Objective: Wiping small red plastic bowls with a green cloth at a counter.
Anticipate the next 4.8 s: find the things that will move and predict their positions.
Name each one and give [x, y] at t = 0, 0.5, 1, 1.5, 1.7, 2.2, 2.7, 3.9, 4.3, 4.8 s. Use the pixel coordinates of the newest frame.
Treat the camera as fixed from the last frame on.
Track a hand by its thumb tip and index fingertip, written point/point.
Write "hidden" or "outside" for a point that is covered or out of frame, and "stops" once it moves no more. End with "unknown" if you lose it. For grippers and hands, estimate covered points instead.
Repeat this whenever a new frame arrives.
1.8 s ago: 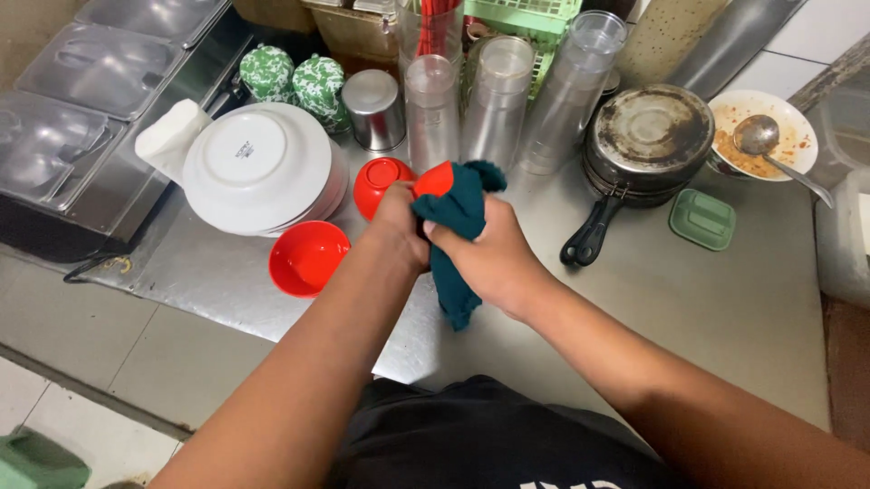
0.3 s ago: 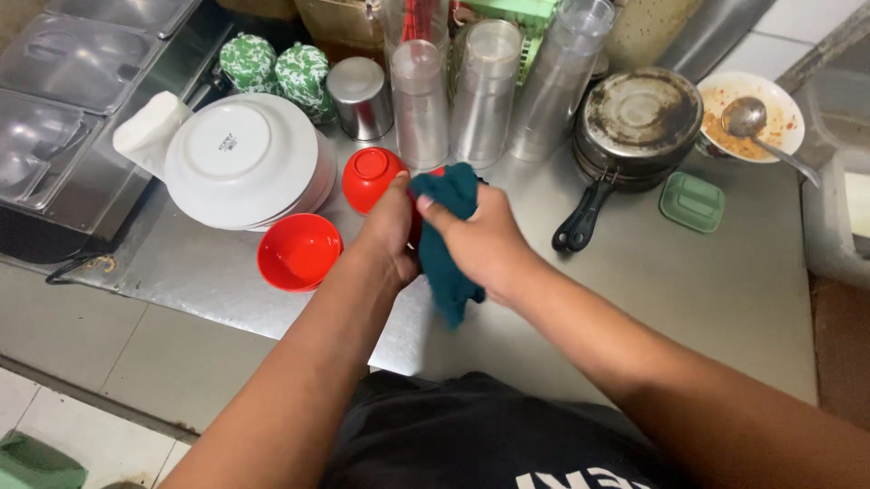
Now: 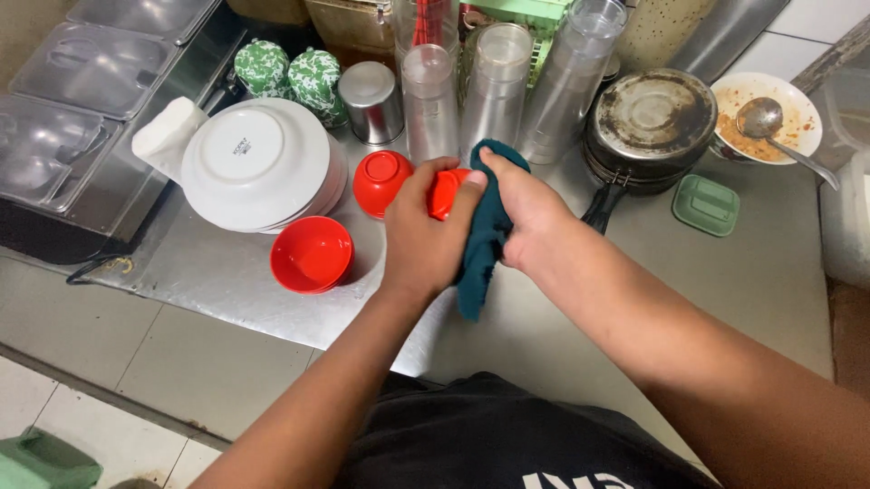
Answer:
dark green cloth: [484, 228] [480, 219] [445, 216] [448, 230] [444, 230] [456, 233] [480, 242] [418, 201] [470, 181] [465, 185]
small red plastic bowl: [447, 194] [455, 191] [423, 148] [418, 198] [407, 198] [433, 195] [442, 223] [435, 160] [435, 211] [423, 197]
left hand: [476, 179]/[455, 167] [455, 147]/[474, 184] [391, 136]/[434, 153] [413, 163]/[432, 183] [403, 160]/[454, 190] [412, 152]/[424, 182] [425, 172]/[464, 198] [407, 168]/[425, 165] [401, 184]/[430, 179] [378, 178]/[402, 168]
right hand: [483, 149]/[462, 171] [476, 142]/[462, 157] [417, 178]/[411, 170] [438, 167]/[429, 187] [425, 179]/[422, 188] [453, 172]/[444, 187] [478, 160]/[470, 177] [442, 245]/[430, 194] [468, 206]/[468, 194] [460, 204]/[457, 181]

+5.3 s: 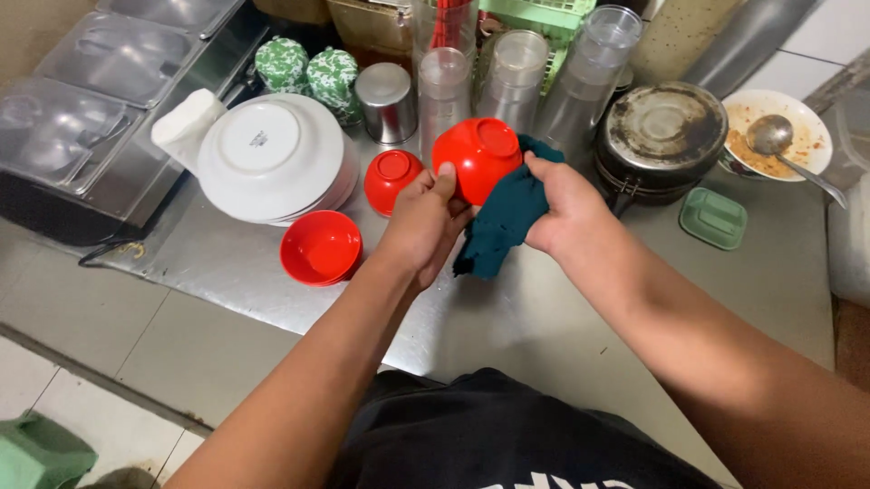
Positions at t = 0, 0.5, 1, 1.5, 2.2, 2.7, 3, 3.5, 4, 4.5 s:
dark green cloth: [506, 211] [508, 201] [510, 207] [480, 217] [449, 214] [486, 247] [485, 232] [430, 216] [383, 221] [381, 187]
small red plastic bowl: [477, 160] [466, 203] [474, 194] [440, 194] [431, 208] [458, 196] [454, 181] [428, 176] [404, 181] [400, 175]
left hand: [447, 164]/[467, 167] [434, 171]/[459, 171] [411, 160]/[433, 184] [422, 145]/[466, 166] [420, 159]/[455, 173] [453, 149]/[480, 173] [456, 140]/[488, 157] [434, 134]/[455, 154] [411, 142]/[432, 157] [402, 136]/[423, 157]
right hand: [529, 152]/[505, 152] [508, 157]/[504, 160] [512, 150]/[508, 150] [459, 217]/[469, 188] [462, 238]/[439, 199] [465, 221]/[474, 182] [464, 192]/[454, 181] [429, 189]/[422, 172] [391, 180]/[388, 182] [381, 184]/[404, 174]

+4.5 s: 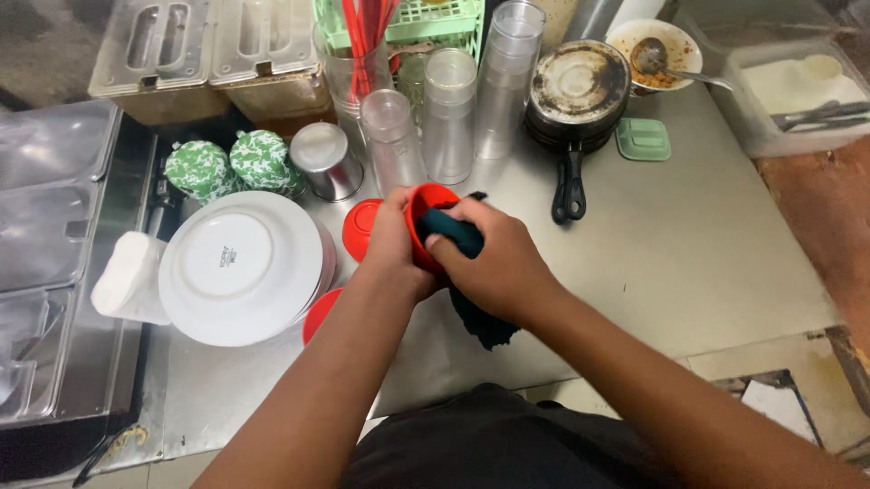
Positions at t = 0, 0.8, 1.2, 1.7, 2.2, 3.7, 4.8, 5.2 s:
dark green cloth: [465, 251] [463, 252] [477, 286] [518, 217] [533, 255] stops
small red plastic bowl: [430, 224] [421, 232] [428, 225] [422, 225] [415, 201] [379, 223] [390, 219] [390, 219]
small red plastic bowl: [321, 315] [321, 315] [321, 315] [321, 315] [321, 315] [321, 315] [368, 317] [355, 282]
left hand: [414, 187]/[443, 198] [423, 174]/[464, 192] [416, 171]/[457, 198] [411, 171]/[423, 198] [448, 212]/[394, 177] [353, 246]/[341, 227] [345, 353]/[333, 351] [318, 308]/[319, 322]
right hand: [436, 245]/[446, 224] [459, 194]/[454, 175] [438, 249]/[427, 209] [511, 206]/[533, 161] [425, 182]/[410, 214] [391, 236]/[392, 246] [398, 303]/[403, 291] [389, 265]/[395, 251]

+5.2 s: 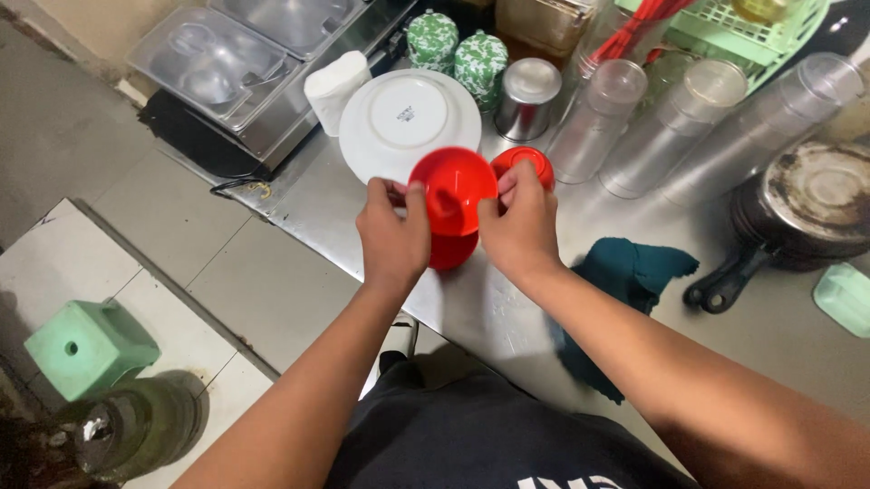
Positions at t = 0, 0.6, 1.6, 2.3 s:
dark green cloth: [620, 292] [620, 292] [596, 243] [628, 238]
small red plastic bowl: [453, 190] [578, 167] [600, 165] [617, 189]
left hand: [415, 181]/[406, 195] [530, 117]/[570, 151] [582, 147]/[611, 170] [604, 156]/[604, 187]
right hand: [491, 196]/[505, 187] [577, 216]/[596, 209] [635, 190]/[633, 175] [671, 189]/[640, 195]

